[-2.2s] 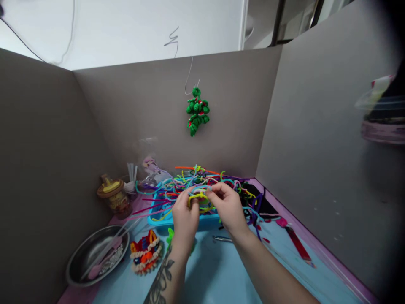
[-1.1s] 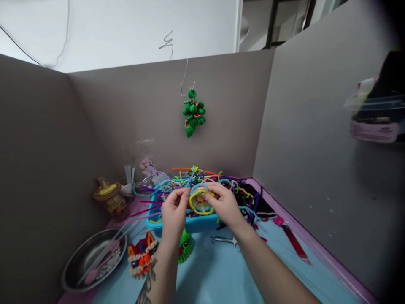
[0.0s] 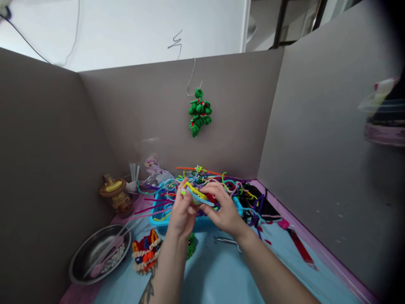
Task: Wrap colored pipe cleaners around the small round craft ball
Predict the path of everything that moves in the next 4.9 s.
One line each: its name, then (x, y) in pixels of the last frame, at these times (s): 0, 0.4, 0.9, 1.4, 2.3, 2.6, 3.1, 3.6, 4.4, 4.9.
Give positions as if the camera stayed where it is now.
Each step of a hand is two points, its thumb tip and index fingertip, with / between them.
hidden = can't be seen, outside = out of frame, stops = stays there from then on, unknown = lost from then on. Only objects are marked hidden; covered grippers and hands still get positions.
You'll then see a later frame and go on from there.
multicolored coiled pipe cleaner craft ball: (197, 198) (201, 194) (200, 194) (201, 195) (203, 192) (204, 191) (202, 193) (203, 192) (207, 201) (208, 201)
left hand: (189, 190)/(187, 180) (201, 195)/(190, 184) (202, 198)/(199, 198) (201, 200)/(206, 200) (203, 198)/(204, 193) (203, 199)/(205, 194) (198, 198)/(200, 195) (199, 196)/(200, 195) (206, 204)/(206, 201) (205, 205)/(207, 203)
right hand: (203, 204)/(201, 193) (212, 191)/(212, 186) (211, 192)/(209, 195) (206, 195)/(208, 197) (208, 193)/(207, 197) (209, 193)/(207, 196) (216, 187)/(212, 188) (217, 188)/(215, 182) (208, 203)/(215, 195) (210, 203)/(212, 192)

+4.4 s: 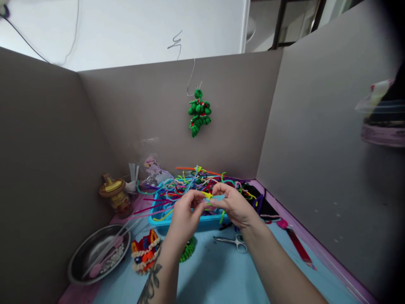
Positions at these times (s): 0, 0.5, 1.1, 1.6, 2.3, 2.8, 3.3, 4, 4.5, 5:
right hand: (207, 203)/(214, 195) (209, 203)/(211, 192) (208, 205)/(209, 195) (206, 200)/(212, 194) (203, 199)/(207, 206) (214, 192)/(211, 190) (208, 198)/(204, 198) (208, 202)/(206, 203) (208, 201)/(206, 202) (208, 200)/(204, 198)

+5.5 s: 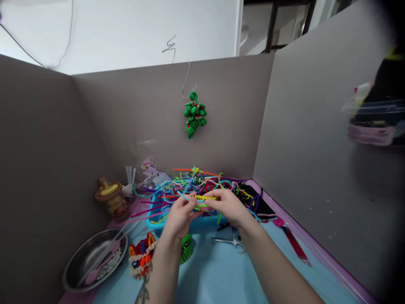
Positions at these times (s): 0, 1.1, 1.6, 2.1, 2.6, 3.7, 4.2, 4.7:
left hand: (200, 198)/(196, 201) (193, 193)/(194, 197) (196, 193)/(193, 196) (195, 194)/(191, 197) (197, 195)/(191, 199) (198, 196)/(193, 199) (198, 197)/(192, 200) (197, 197)/(188, 197)
right hand: (204, 203)/(201, 204) (205, 195)/(204, 196) (203, 195)/(207, 202) (207, 194)/(212, 199) (205, 195)/(205, 194) (205, 197)/(204, 191) (206, 198)/(210, 201) (203, 197)/(207, 202)

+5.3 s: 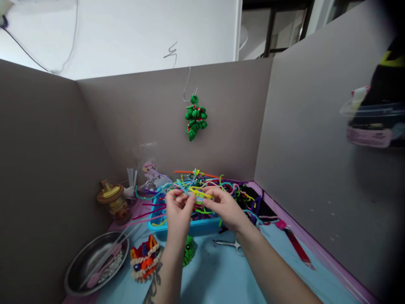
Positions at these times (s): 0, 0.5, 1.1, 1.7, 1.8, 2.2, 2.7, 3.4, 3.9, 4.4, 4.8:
left hand: (194, 195)/(181, 193) (182, 199)/(189, 193) (187, 200)/(190, 198) (193, 197)/(190, 194) (194, 197)/(190, 196) (191, 197)/(187, 196) (192, 201)/(190, 201) (199, 211)/(185, 195) (192, 204)/(190, 194) (196, 207)/(189, 192) (195, 208)/(188, 190)
right hand: (201, 200)/(205, 201) (203, 203)/(207, 203) (203, 203)/(206, 204) (203, 202)/(203, 202) (202, 203)/(203, 204) (200, 206)/(200, 201) (201, 203)/(198, 198) (204, 206)/(205, 188) (203, 201)/(200, 202) (206, 206)/(198, 206) (205, 205)/(199, 207)

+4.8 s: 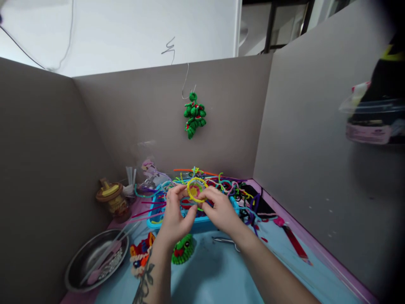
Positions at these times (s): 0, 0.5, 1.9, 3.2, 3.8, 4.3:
multicolored coiled pipe cleaner craft ball: (197, 191) (194, 193) (196, 194) (197, 199) stops
left hand: (193, 206)/(186, 188) (195, 205)/(187, 188) (187, 198)/(184, 190) (193, 201)/(188, 194) (198, 204)/(194, 191) (200, 202)/(197, 196)
right hand: (203, 202)/(197, 204) (203, 205)/(196, 206) (203, 197)/(203, 201) (203, 197)/(206, 193) (202, 197)/(208, 192) (204, 195)/(210, 192)

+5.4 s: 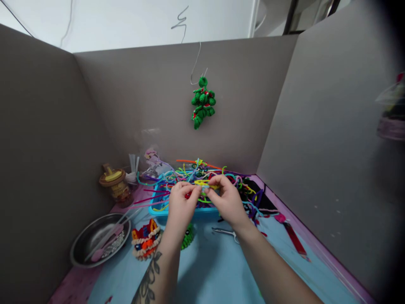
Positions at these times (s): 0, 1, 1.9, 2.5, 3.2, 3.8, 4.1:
left hand: (200, 187)/(201, 193) (199, 190)/(195, 180) (195, 184)/(193, 189) (194, 188)/(195, 193) (196, 189)/(196, 191) (190, 180)/(192, 181) (196, 181)/(196, 182)
right hand: (207, 189)/(210, 187) (210, 186)/(211, 190) (210, 186)/(206, 187) (210, 189)/(214, 194) (212, 193)/(217, 197) (215, 180)/(210, 181) (214, 181)/(210, 184)

